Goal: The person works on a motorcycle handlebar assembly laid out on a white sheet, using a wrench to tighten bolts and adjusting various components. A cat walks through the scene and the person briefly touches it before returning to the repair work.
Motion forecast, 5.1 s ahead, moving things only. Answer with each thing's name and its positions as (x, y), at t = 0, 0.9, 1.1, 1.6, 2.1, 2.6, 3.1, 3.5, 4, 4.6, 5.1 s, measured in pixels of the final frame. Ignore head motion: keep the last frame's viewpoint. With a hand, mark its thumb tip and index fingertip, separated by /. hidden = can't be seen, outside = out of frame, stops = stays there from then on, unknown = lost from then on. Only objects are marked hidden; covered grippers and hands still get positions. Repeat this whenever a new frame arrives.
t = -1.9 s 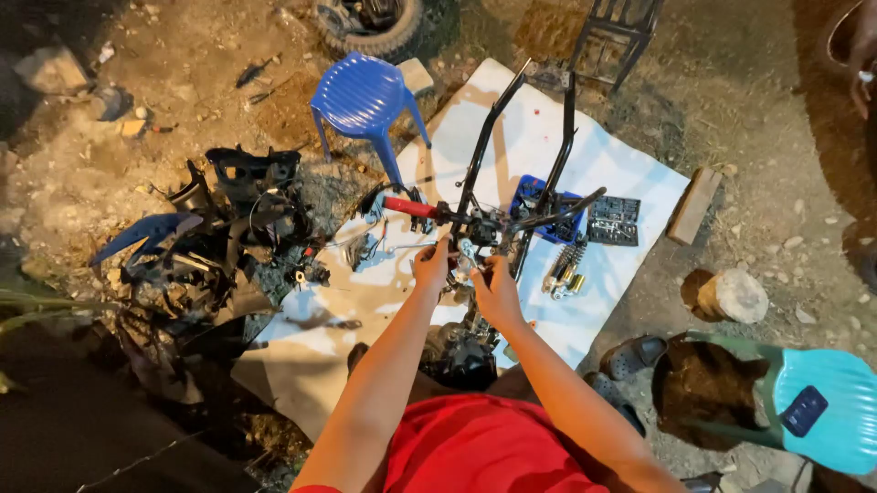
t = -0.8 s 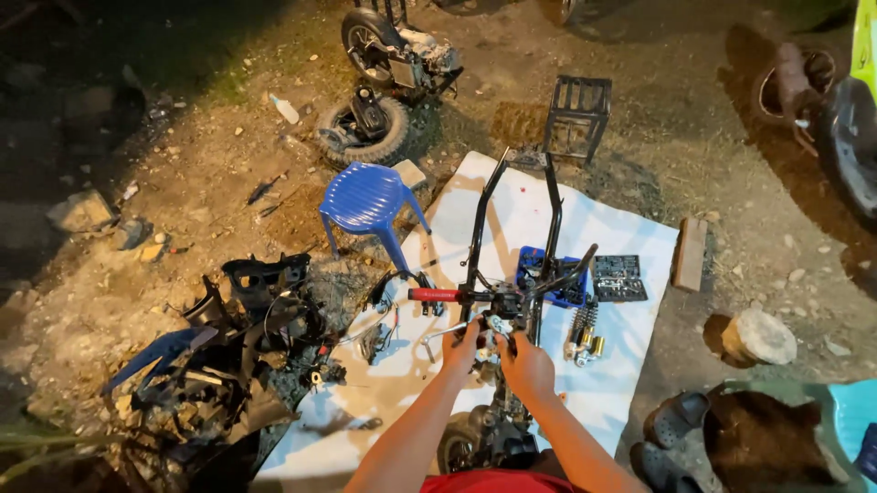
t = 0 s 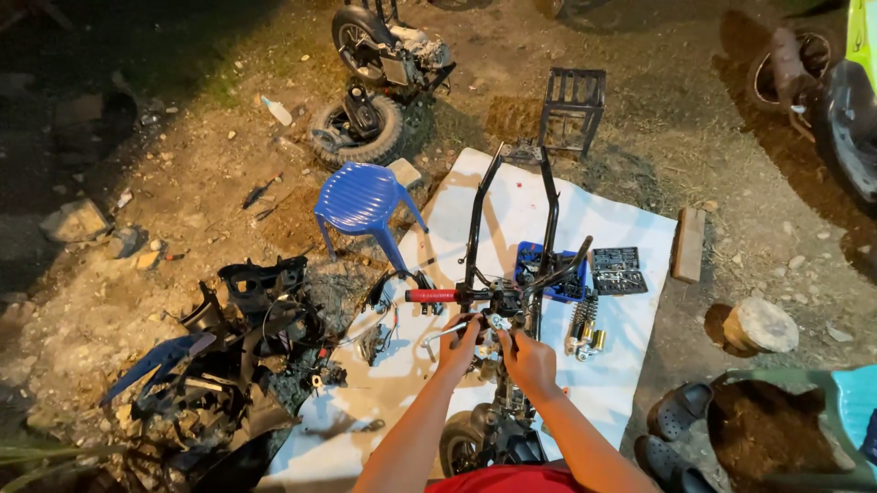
left hand: (476, 319)/(481, 318) (474, 320)/(480, 326) (471, 321)/(477, 327) (487, 338)/(483, 330) (497, 329)/(485, 326) (493, 334)/(486, 334) (492, 335)/(483, 332) (491, 331)/(480, 331) (487, 337)/(480, 332) (490, 332)/(484, 332) (480, 335)/(475, 326)
right hand: (499, 334)/(514, 349) (508, 331)/(513, 333) (508, 325)/(519, 329) (510, 321)/(512, 322) (512, 329)/(505, 357) (511, 334)/(518, 348) (505, 338)/(522, 350) (507, 336)/(522, 343) (506, 331)/(523, 327) (496, 331)/(496, 355) (487, 331)/(491, 352)

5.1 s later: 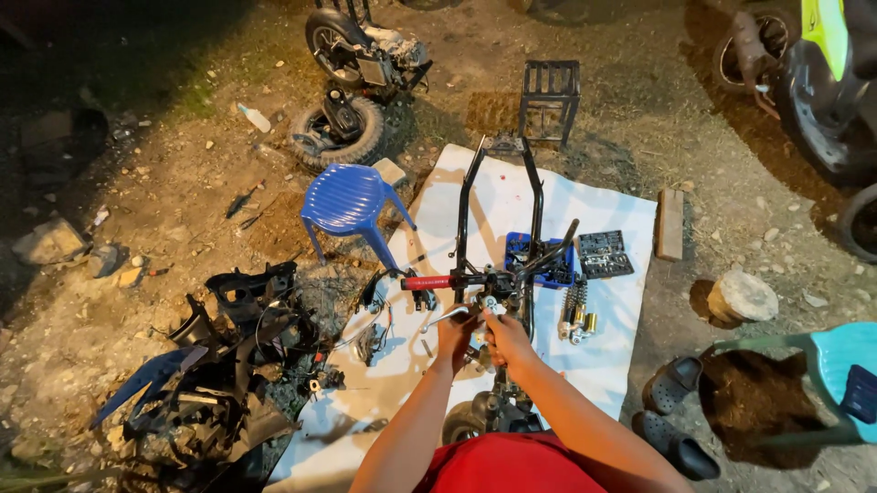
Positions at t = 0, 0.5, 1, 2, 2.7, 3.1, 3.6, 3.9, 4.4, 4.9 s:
left hand: (478, 316)/(473, 308) (466, 314)/(474, 318) (472, 302)/(477, 307) (465, 303)/(476, 312) (465, 310)/(472, 307) (465, 304)/(473, 307) (467, 305)/(475, 308) (463, 299)/(474, 306) (466, 309)/(474, 310) (466, 302)/(472, 307)
right hand: (485, 309)/(491, 329) (482, 311)/(488, 332) (480, 307)/(490, 326) (484, 311)/(494, 312) (476, 311)/(485, 322) (478, 307)/(490, 317) (491, 311)/(498, 298) (478, 309)/(490, 319) (486, 307)/(503, 334) (487, 307)/(516, 314)

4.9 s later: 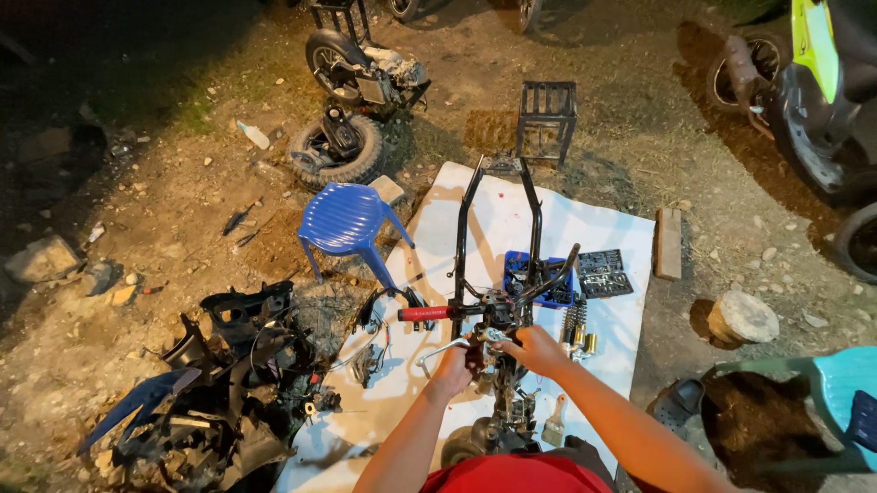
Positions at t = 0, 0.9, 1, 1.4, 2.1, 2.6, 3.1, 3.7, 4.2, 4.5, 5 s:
silver-headed wrench: (506, 338) (510, 335) (509, 334) (489, 345) (510, 340) (506, 338) (509, 335) (513, 329) (506, 333) (509, 333) (512, 319)
right hand: (496, 345)/(525, 352) (509, 338)/(521, 343) (508, 338)/(518, 339) (488, 347)/(490, 384) (506, 344)/(525, 366) (508, 336)/(525, 364) (503, 343)/(516, 362) (513, 328)/(527, 340) (498, 338)/(501, 357) (507, 333)/(518, 356) (508, 328)/(518, 324)

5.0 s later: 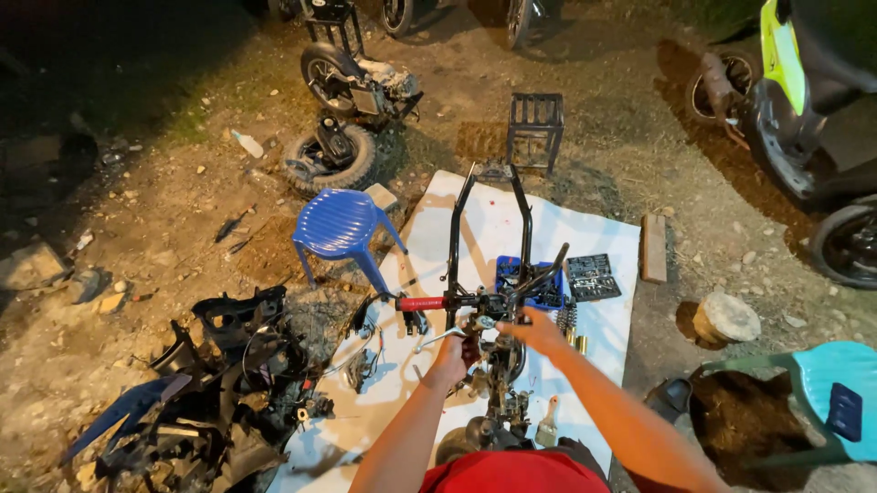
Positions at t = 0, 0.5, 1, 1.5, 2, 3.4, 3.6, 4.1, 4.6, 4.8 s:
silver-headed wrench: (502, 322) (488, 338) (498, 320) (491, 337) (495, 325) (485, 340) stops
left hand: (469, 327)/(470, 336) (465, 330)/(474, 332) (466, 329)/(470, 336) (462, 330)/(472, 336) (451, 319)/(457, 332) (456, 324)/(463, 318) (458, 328)/(466, 327) (465, 333)/(473, 332) (457, 329)/(462, 320) (460, 336)/(462, 326)
right hand: (498, 330)/(507, 327) (489, 339)/(495, 358) (495, 323)/(507, 322) (494, 338)/(504, 371) (497, 327)/(510, 343) (484, 341)/(484, 376) stops

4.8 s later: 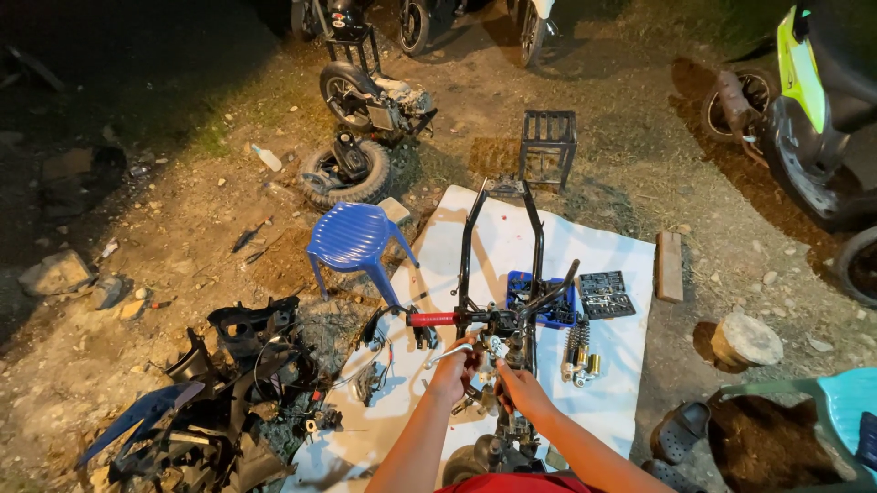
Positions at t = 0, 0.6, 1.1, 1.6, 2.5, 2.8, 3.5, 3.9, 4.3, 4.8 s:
right hand: (499, 360)/(499, 396) (500, 356)/(499, 392) (500, 357)/(498, 391) (504, 356)/(507, 386) stops

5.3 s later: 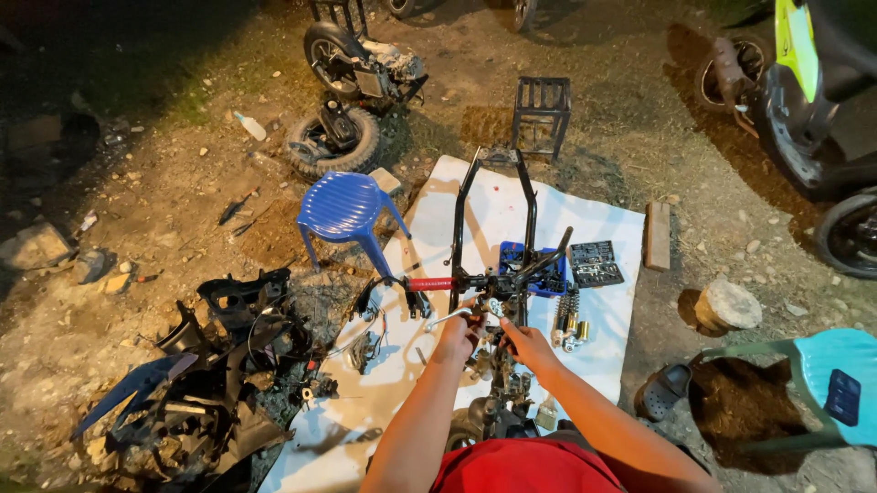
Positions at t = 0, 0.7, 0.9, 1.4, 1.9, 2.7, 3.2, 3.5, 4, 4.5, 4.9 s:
silver-headed wrench: (500, 316) (501, 317) (500, 316) (501, 316) (502, 315) (505, 313) (505, 309) (505, 309) (507, 297) (493, 313) (500, 300)
left hand: (470, 303)/(476, 299) (472, 321)/(474, 314) (471, 319)/(476, 315) (474, 319)/(474, 316) (471, 316)/(476, 313) (468, 316)/(474, 315) (455, 319)/(477, 317) (462, 326)/(478, 319) (464, 324)/(475, 319) (449, 332)/(463, 332) (454, 324)/(471, 326)
right hand: (503, 319)/(504, 349) (504, 320)/(505, 349) (504, 320)/(506, 348) (503, 320)/(504, 349) (504, 319)/(504, 347) (509, 316)/(510, 343) (510, 313)/(511, 339) (509, 311)/(510, 336) (510, 295)/(521, 297) (492, 316)/(492, 341) (502, 301)/(518, 312)

